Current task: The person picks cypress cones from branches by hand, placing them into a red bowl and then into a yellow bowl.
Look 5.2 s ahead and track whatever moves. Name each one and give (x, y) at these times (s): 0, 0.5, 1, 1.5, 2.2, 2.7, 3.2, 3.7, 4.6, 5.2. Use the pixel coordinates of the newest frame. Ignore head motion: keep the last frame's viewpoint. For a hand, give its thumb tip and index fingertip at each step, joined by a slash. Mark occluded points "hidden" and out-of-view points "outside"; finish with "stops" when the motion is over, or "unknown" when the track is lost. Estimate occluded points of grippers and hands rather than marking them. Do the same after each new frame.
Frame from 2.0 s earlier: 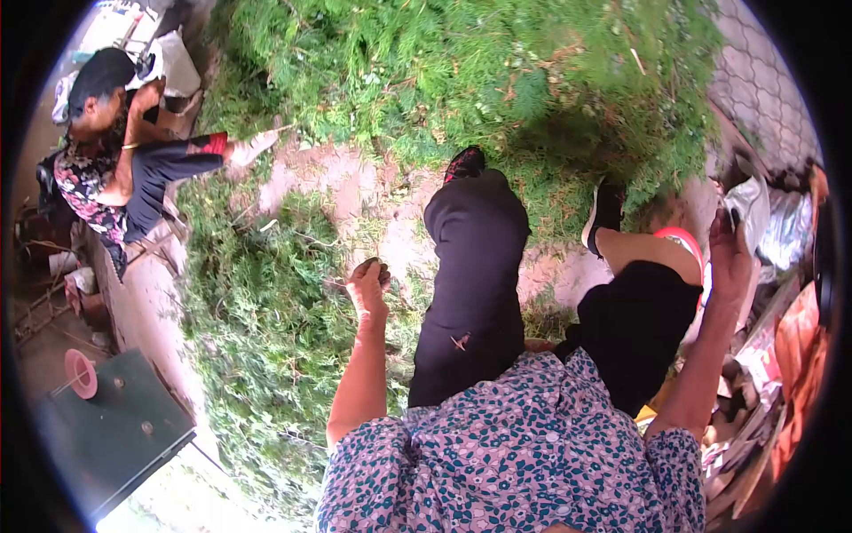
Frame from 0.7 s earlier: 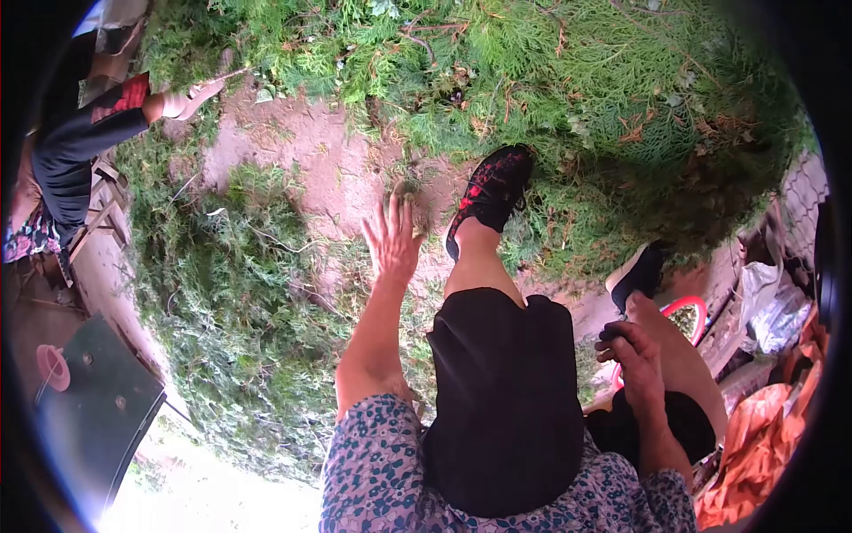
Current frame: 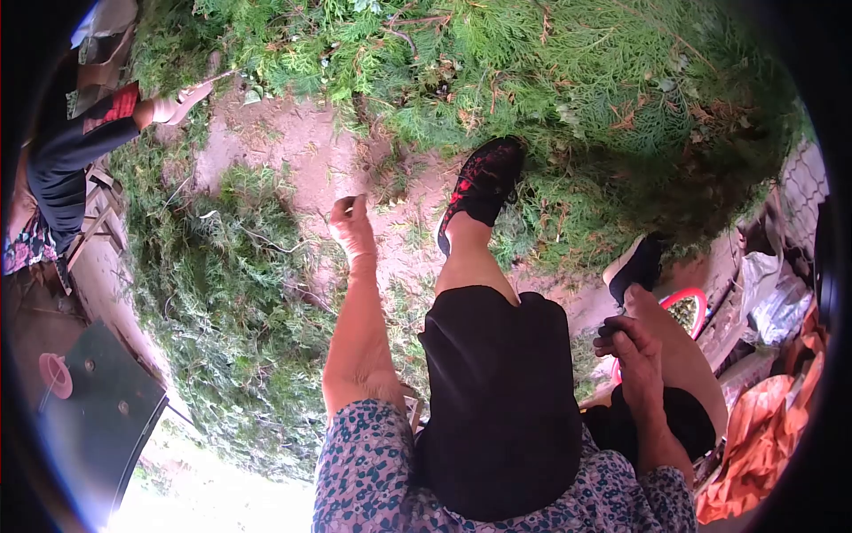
handful of green cypress cones: hidden hidden hidden (387, 202) (365, 209) (362, 197) hidden hidden (362, 187) (345, 236)
left hand: (360, 196)/(355, 196) (364, 202)/(362, 197) (397, 167)/(390, 160) (396, 209)/(389, 191) (364, 211)/(363, 203) (359, 182)/(357, 182) (383, 171)/(375, 167) (386, 180)/(376, 170) (358, 182)/(358, 175) (381, 207)/(378, 205)

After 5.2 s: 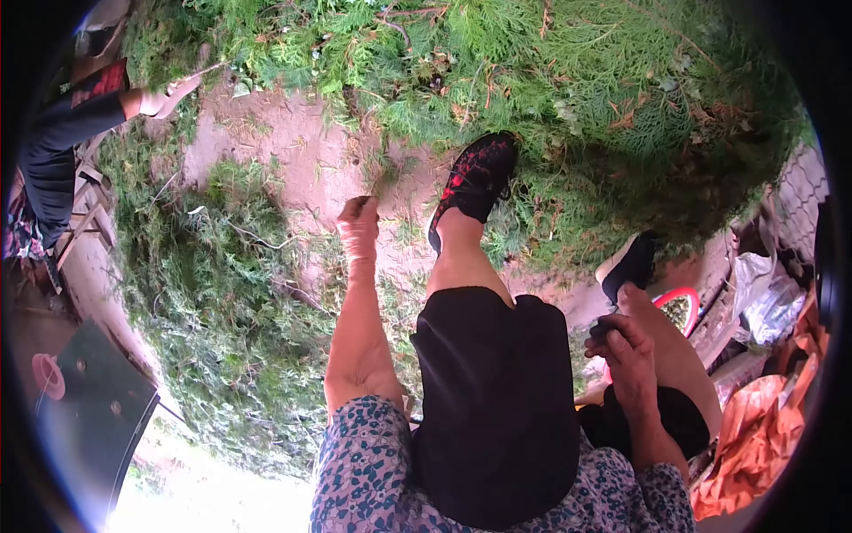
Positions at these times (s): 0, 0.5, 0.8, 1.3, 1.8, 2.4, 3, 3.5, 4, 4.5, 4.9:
handful of green cypress cones: (334, 232) (323, 267) (326, 269) (331, 272) (335, 274) (307, 307) outside (622, 522) (639, 511) (633, 507) (662, 445)
left hand: (371, 202)/(368, 201) (318, 256)/(318, 252) (337, 184)/(340, 190) (325, 198)/(327, 197) (341, 277)/(335, 279) (293, 294)/(300, 285) outside outside/(651, 517) (657, 515)/(664, 497) (652, 518)/(661, 494) (683, 522)/(691, 493)
right hand: (613, 333)/(603, 321) (606, 338)/(598, 322) (605, 334)/(596, 321) (610, 329)/(601, 317) (608, 330)/(599, 317) (618, 372)/(609, 352) outside (636, 511)/(654, 508) (661, 511)/(661, 504) (621, 469)/(630, 457) (699, 473)/(688, 478)

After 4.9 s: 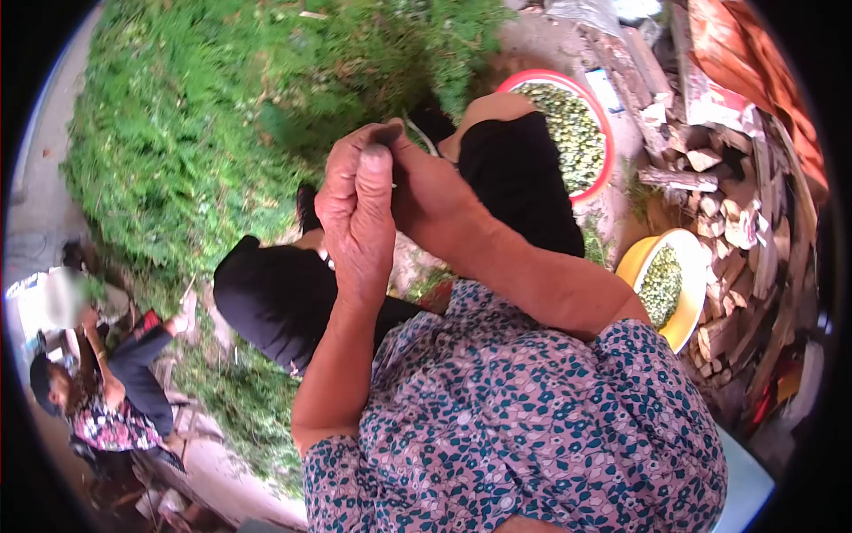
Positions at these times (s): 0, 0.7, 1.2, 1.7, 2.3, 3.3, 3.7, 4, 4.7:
handful of green cypress cones: (433, 169) (589, 128) hidden hidden hidden hidden hidden hidden hidden
left hand: (370, 151)/(387, 135) (252, 129)/(262, 128) (208, 123)/(218, 120) (172, 166)/(182, 155) (150, 194)/(156, 183) (170, 136)/(176, 130) (163, 142)/(168, 135) (162, 141)/(167, 135) (165, 137)/(171, 129)
right hand: (403, 119)/(366, 147) (609, 109)/(594, 109) (561, 13)/(553, 14) (384, 215)/(382, 214) (382, 226)/(380, 222) (335, 78)/(337, 72) (323, 91)/(325, 75) (305, 67)/(314, 62) (303, 58)/(304, 50)

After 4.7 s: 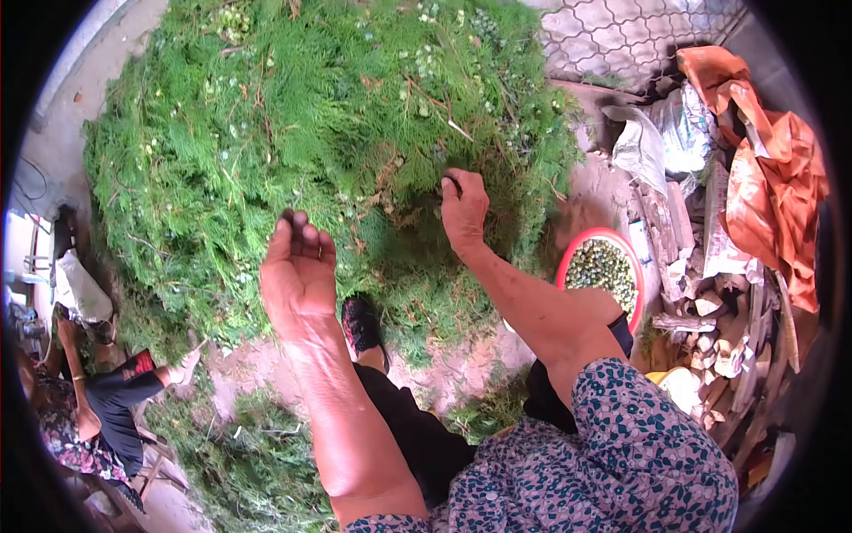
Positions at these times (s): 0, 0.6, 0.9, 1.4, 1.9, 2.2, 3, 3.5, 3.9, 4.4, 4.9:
cypress branch with cones: (439, 120) (404, 111) (397, 116) (402, 156) (395, 151) (391, 152) (439, 180) (453, 218) (404, 234) (443, 237) (454, 242)
left hand: (279, 223)/(288, 215) (293, 209)/(300, 202) (295, 209)/(302, 202) (295, 210)/(302, 201) (297, 212)/(304, 205) (296, 214)/(304, 207) (307, 203)/(307, 191) (382, 197)/(374, 163) (370, 193)/(346, 184) (424, 214)/(408, 197) (442, 223)/(431, 209)
right hand: (445, 183)/(448, 174) (416, 105)/(421, 97) (418, 118)/(420, 111) (428, 188)/(429, 174) (403, 166)/(410, 149) (403, 158)/(413, 143) (484, 193)/(485, 191) (523, 243)/(518, 235) (479, 296)/(475, 284) (489, 150)/(472, 151) (501, 148)/(496, 140)

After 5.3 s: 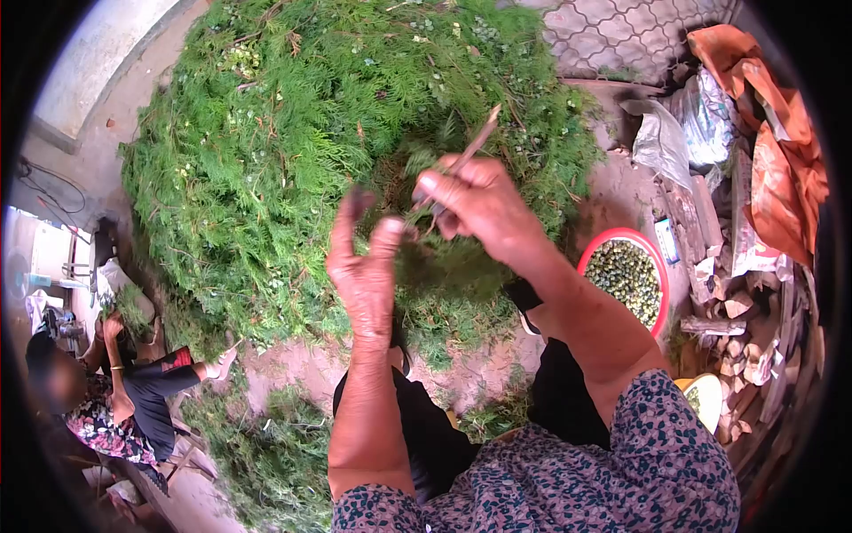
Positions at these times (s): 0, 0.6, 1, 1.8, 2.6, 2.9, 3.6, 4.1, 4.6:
cypress branch with cones: (437, 233) (379, 236) (336, 227) (381, 220) (386, 228) (386, 227) (378, 223) stops
handful of green cypress cones: hidden hidden hidden hidden hidden hidden (432, 190) (430, 202) (445, 206)
left hand: (392, 220)/(370, 199) (322, 212)/(369, 203) (327, 219)/(340, 213) (389, 221)/(376, 223) (380, 225)/(380, 232) (386, 224)/(389, 226) (373, 226)/(369, 234) (366, 220)/(374, 221) (375, 223)/(366, 225)
right hand: (426, 178)/(422, 198) (399, 295)/(388, 284) (417, 305)/(387, 292) (424, 188)/(420, 168) (401, 217)/(402, 195) (405, 216)/(405, 205) (438, 180)/(427, 168) (438, 181)/(422, 175) (439, 177)/(424, 176)

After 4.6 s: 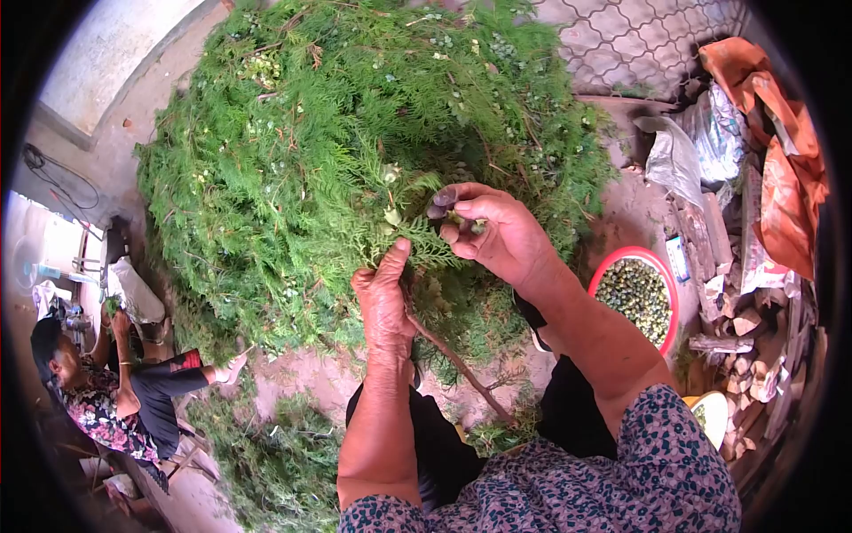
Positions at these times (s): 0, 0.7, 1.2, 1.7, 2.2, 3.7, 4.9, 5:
cypress branch with cones: (397, 240) (403, 244) (398, 246) (401, 250) (398, 248) (415, 248) (543, 388) (546, 385)
handful of green cypress cones: (466, 228) (471, 220) (474, 214) (452, 235) (462, 236) (495, 238) (669, 322) hidden
left hand: (397, 241)/(387, 242) (411, 245)/(404, 239) (404, 248)/(402, 241) (415, 253)/(409, 244) (412, 250)/(407, 245) (430, 257)/(395, 258) (540, 395)/(525, 390) (545, 393)/(532, 385)
right hand: (461, 200)/(447, 198) (434, 216)/(428, 224) (482, 184)/(466, 202) (420, 236)/(428, 218) (451, 202)/(445, 215) (473, 200)/(465, 193) (683, 303)/(680, 304) (681, 311)/(684, 306)

